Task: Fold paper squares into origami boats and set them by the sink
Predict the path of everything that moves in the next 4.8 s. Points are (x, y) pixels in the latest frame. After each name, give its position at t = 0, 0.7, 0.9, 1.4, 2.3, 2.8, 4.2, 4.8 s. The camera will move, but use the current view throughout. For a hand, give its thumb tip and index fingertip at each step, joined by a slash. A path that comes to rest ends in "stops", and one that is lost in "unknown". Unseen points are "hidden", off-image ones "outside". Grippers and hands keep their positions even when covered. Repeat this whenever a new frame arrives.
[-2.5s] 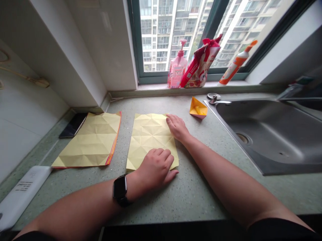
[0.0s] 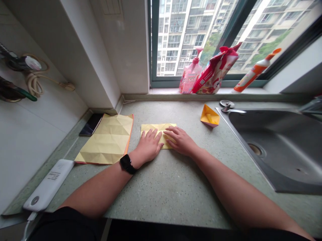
left hand: (163, 144)/(161, 134) (156, 145)/(156, 134) (150, 145)/(152, 135) (153, 157)/(156, 143) (180, 160)/(178, 152) (141, 154)/(140, 152) (166, 155)/(168, 148) (163, 148)/(165, 151)
right hand: (167, 140)/(162, 134) (164, 146)/(161, 134) (163, 146)/(161, 134) (164, 143)/(161, 134) (171, 136)/(163, 134) (173, 138)/(163, 134) (176, 129)/(176, 122) (182, 126)/(177, 125)

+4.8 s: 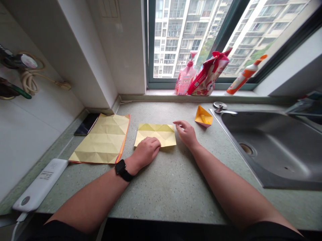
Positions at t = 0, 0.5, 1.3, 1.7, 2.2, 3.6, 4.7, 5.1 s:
left hand: (158, 147)/(160, 150) (148, 136)/(152, 137) (154, 144)/(156, 146) (156, 144)/(158, 142) (152, 139)/(148, 123) (162, 155)/(167, 151) (159, 161)/(162, 161) (159, 150)/(163, 145)
right hand: (177, 126)/(173, 125) (171, 134)/(167, 132) (171, 134)/(169, 132) (171, 136)/(170, 136) (171, 134)/(169, 129) (167, 139)/(171, 124) (165, 136)/(167, 126) (165, 136)/(167, 126)

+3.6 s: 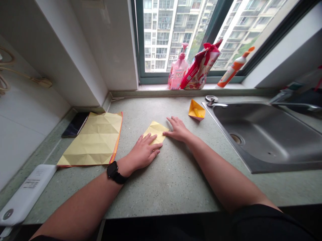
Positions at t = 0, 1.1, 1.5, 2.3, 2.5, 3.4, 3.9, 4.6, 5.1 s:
creased yellow paper sheet: (155, 133) (154, 136) (155, 135) (156, 135) (157, 135) (155, 137) (150, 130) (152, 134) (144, 129)
left hand: (158, 152)/(163, 147) (155, 157)/(158, 157) (154, 146)/(158, 141) (157, 151)/(156, 136) (157, 151)/(156, 137) (148, 140)/(146, 135) (137, 131)/(142, 126) (152, 149)/(160, 142) (151, 142)/(153, 135)
right hand: (162, 134)/(166, 119) (160, 132)/(161, 122) (160, 132)/(161, 122) (156, 148)/(157, 121) (161, 135)/(168, 116) (160, 134)/(164, 140) (163, 128)/(164, 133) (175, 120)/(173, 109) (161, 137)/(157, 137)

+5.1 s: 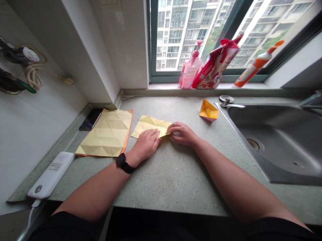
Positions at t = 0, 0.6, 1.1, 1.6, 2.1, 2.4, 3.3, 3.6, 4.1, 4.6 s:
creased yellow paper sheet: (152, 127) (161, 130) (161, 132) (160, 130) stops
left hand: (159, 140)/(162, 133) (162, 146)/(163, 143) (162, 146)/(167, 136) (162, 145)/(168, 140) (162, 145)/(167, 143) (162, 144)/(166, 143) (162, 147)/(166, 144) (162, 147)/(165, 146) (163, 148)/(165, 146) (163, 146)/(166, 141)
right hand: (170, 135)/(165, 136) (174, 129)/(172, 130) (172, 129)/(168, 125) (172, 127)/(169, 123) (167, 135)/(165, 136) (169, 137)/(167, 140) (169, 144)/(165, 144) (174, 136)/(170, 138) (179, 129)/(175, 129) (165, 146)/(163, 148)

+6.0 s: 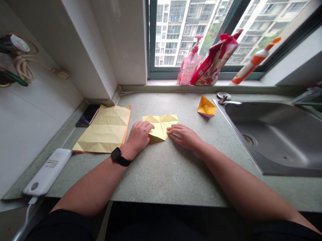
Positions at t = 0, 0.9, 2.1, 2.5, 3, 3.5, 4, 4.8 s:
left hand: (148, 133)/(154, 131) (156, 136)/(158, 134) (159, 147)/(163, 150) (154, 141)/(157, 145) (142, 134)/(145, 137) (133, 125)/(139, 123) (139, 131)/(143, 134) (147, 138)/(148, 142)
right hand: (170, 136)/(166, 135) (169, 141)/(165, 143) (167, 144)/(162, 144) stops

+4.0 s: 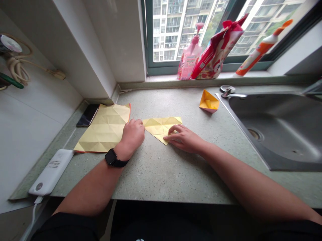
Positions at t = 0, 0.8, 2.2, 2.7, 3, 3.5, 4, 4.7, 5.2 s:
creased yellow paper sheet: (163, 128) (163, 128) (162, 128) (163, 131) (164, 131) (163, 136) (164, 133) (165, 136) (165, 135)
left hand: (140, 129)/(143, 133) (147, 136)/(149, 140) (160, 138)/(162, 133) (161, 140)/(165, 135) (161, 142)/(168, 135) (160, 140)/(169, 137) (159, 138)/(164, 132) (157, 134)/(160, 133) (154, 133)/(161, 132)
right hand: (168, 142)/(164, 141) (169, 141)/(164, 141) (168, 145)/(163, 146) (176, 128)/(168, 125) (172, 128)/(166, 128) (173, 133)/(169, 133) (171, 138)/(168, 140) (173, 133)/(169, 129) (174, 131)/(170, 129)

